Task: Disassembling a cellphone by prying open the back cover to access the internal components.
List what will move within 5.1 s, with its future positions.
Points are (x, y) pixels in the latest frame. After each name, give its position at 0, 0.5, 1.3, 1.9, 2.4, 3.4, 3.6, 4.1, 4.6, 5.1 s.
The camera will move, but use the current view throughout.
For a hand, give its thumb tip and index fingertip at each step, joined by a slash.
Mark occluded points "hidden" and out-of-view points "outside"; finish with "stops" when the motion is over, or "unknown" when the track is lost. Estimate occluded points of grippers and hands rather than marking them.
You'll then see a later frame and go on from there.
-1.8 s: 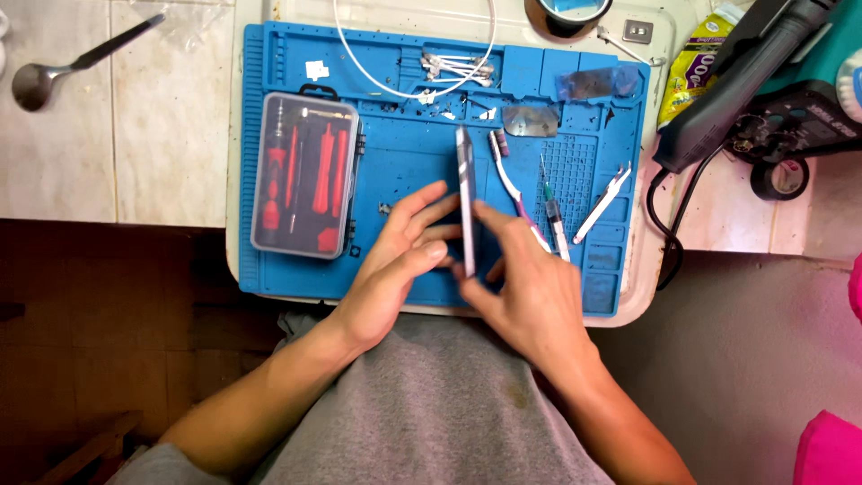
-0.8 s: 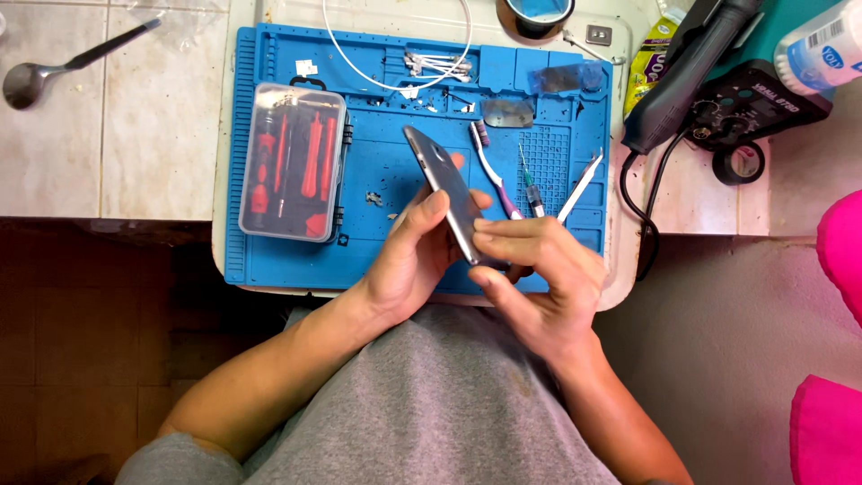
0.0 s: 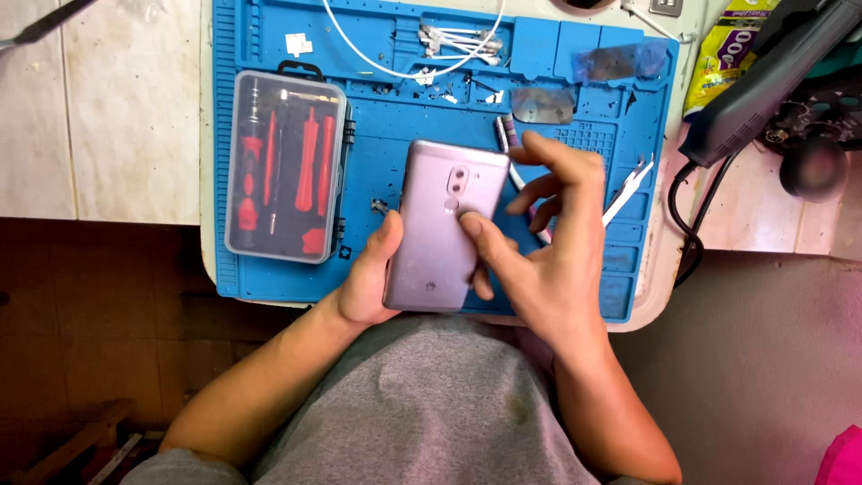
silver Huawei smartphone: (444, 228) (489, 231) (484, 240) (509, 211) (471, 221) (483, 246) (485, 252) (452, 232) (485, 269) (475, 263)
left hand: (391, 218)/(491, 231) (486, 262)/(494, 250) (468, 232)/(469, 263) (483, 273)/(472, 258) (424, 185)/(396, 129) (450, 224)/(486, 193) (469, 259)/(505, 186) (411, 209)/(498, 188) (470, 259)/(525, 241) (457, 249)/(511, 243)
right hand: (471, 216)/(523, 146) (547, 188)/(531, 213) (524, 203)/(513, 238) (525, 197)/(535, 185) (492, 272)/(503, 258) (511, 237)/(456, 235) (517, 227)/(464, 203) (488, 231)/(505, 239) (482, 259)/(498, 230) (541, 180)/(540, 209)

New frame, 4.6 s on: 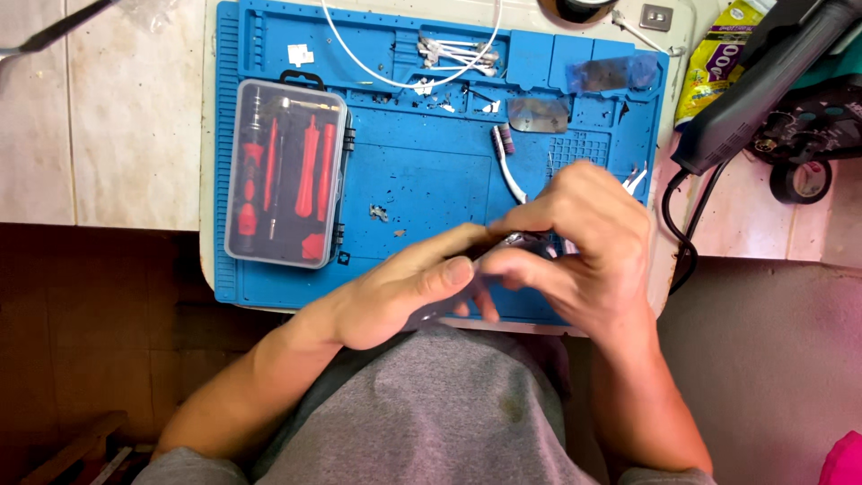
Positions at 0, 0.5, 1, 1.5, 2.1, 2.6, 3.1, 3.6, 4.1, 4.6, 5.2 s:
silver Huawei smartphone: (482, 273) (473, 269) (488, 219) (463, 212) (426, 223) (419, 236) (423, 240) (414, 204) (423, 208) (433, 217) (431, 213)
left hand: (468, 263)/(522, 247) (455, 254)/(508, 248) (425, 215)/(455, 160) (414, 216)/(431, 148) (465, 245)/(473, 188) (464, 250)/(471, 198) (470, 250)/(473, 198) (445, 214)/(454, 162) (445, 211)/(454, 161) (432, 190)/(446, 180) (449, 209)/(445, 187)
right hand: (479, 263)/(495, 235) (536, 187)/(536, 215) (605, 195)/(586, 227) (569, 229)/(562, 247) (526, 240)/(522, 254) (518, 242)/(508, 242) (538, 230)/(521, 234) (447, 299)/(501, 191) (456, 301)/(517, 199) (489, 275)/(501, 262) (481, 265)/(517, 275)

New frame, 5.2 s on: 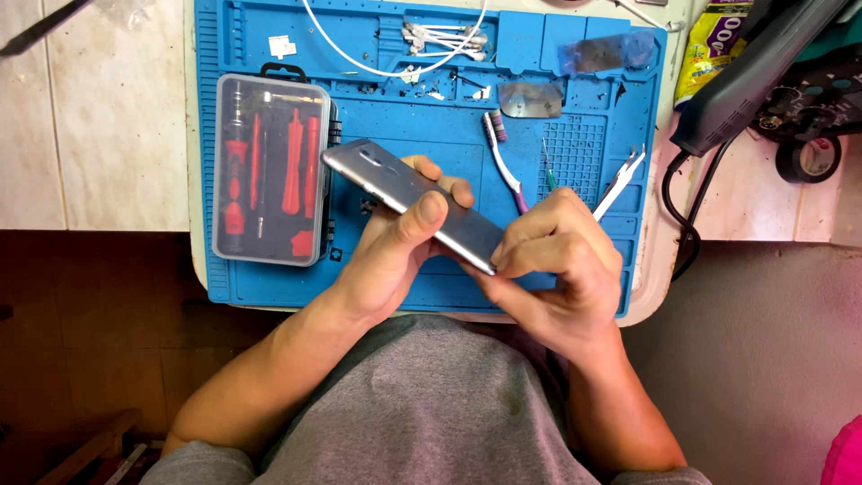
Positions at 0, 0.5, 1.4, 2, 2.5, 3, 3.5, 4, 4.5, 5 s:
silver Huawei smartphone: (418, 206) (424, 206) (398, 191) (399, 181) (474, 245) (468, 229) (470, 228) (443, 227) (453, 214) (456, 211)
left hand: (435, 202)/(434, 179) (455, 202)/(437, 179) (441, 204)/(422, 162) (429, 184)/(455, 125) (496, 254)/(464, 258) (434, 212)/(460, 200) (442, 209)/(453, 212) (390, 204)/(434, 208) (437, 252)/(463, 137) (434, 271)/(455, 128)
right hand: (470, 259)/(506, 268) (469, 256)/(514, 273) (437, 265)/(456, 226) (442, 312)/(456, 256) (495, 206)/(474, 187) (492, 205)/(452, 175) (508, 214)/(465, 194) (504, 252)/(446, 178) (442, 250)/(444, 187) (423, 272)/(473, 181)

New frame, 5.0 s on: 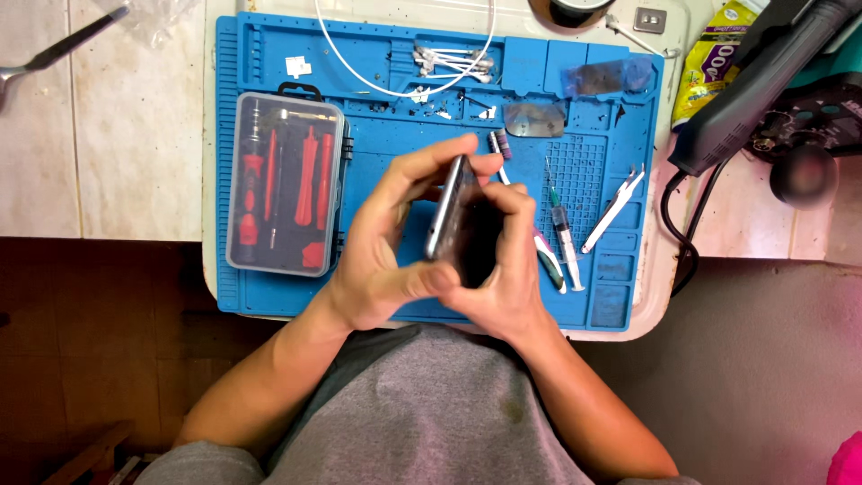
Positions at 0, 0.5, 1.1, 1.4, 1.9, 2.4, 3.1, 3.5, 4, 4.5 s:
silver Huawei smartphone: (465, 222) (467, 196) (462, 230) (495, 210) (519, 185) (520, 177) (461, 211) (458, 221) (454, 223) (441, 249)
left hand: (447, 279)/(465, 144) (417, 177)/(423, 167) (432, 179)/(449, 177) (472, 247)/(480, 212) (447, 266)/(468, 198) (447, 260)/(468, 191) (459, 311)/(461, 236) (484, 334)/(476, 247) (488, 331)/(456, 257) (475, 302)/(456, 199)
right hand: (431, 281)/(480, 194) (434, 253)/(511, 168) (485, 226)/(458, 202) (520, 213)/(496, 184) (525, 200)/(517, 178) (524, 191)/(515, 168) (478, 215)/(443, 283) (461, 230)/(440, 298) (476, 236)/(452, 298) (474, 253)/(484, 336)

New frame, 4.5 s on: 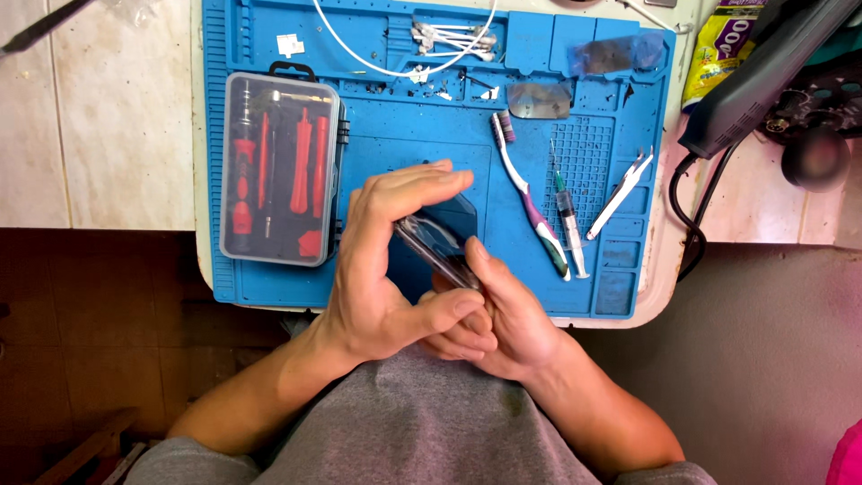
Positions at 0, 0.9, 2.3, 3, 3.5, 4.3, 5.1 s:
silver Huawei smartphone: (439, 238) (454, 207) (438, 168) (429, 176) (464, 237) (480, 223) (468, 237)
left hand: (475, 295)/(454, 186) (460, 302)/(492, 234) (418, 144)/(428, 119) (382, 135)/(467, 130) (408, 184)/(526, 207) (488, 250)/(460, 177) (509, 273)/(483, 196)
right hand: (474, 243)/(485, 328) (456, 245)/(396, 222) (431, 283)/(463, 194) (442, 246)/(452, 221) (473, 293)/(509, 264) (466, 225)/(515, 231) (502, 278)/(502, 251)

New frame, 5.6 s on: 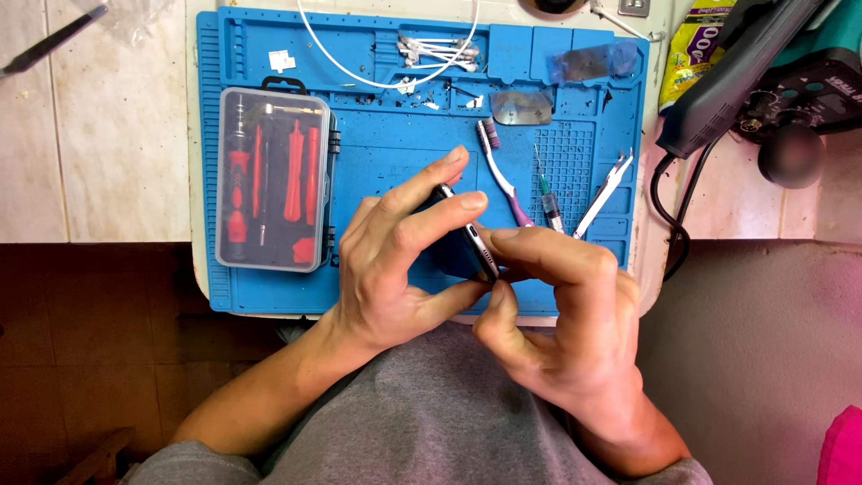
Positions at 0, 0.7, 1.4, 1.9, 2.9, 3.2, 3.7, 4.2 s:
silver Huawei smartphone: (461, 238) (433, 211) (458, 246) (474, 258) (483, 278) (481, 281) (482, 283) (473, 270)
left hand: (492, 261)/(471, 201) (472, 241)/(433, 165) (474, 271)/(454, 175) (473, 270)/(479, 198) (498, 291)/(496, 230) (498, 290)/(491, 233) (495, 293)/(497, 237) (479, 286)/(463, 202)
right hand: (507, 280)/(521, 238) (470, 252)/(475, 222) (497, 283)/(490, 235) (515, 308)/(523, 221) (517, 286)/(526, 238) (514, 277)/(521, 244) (513, 265)/(527, 241) (504, 234)/(514, 199)

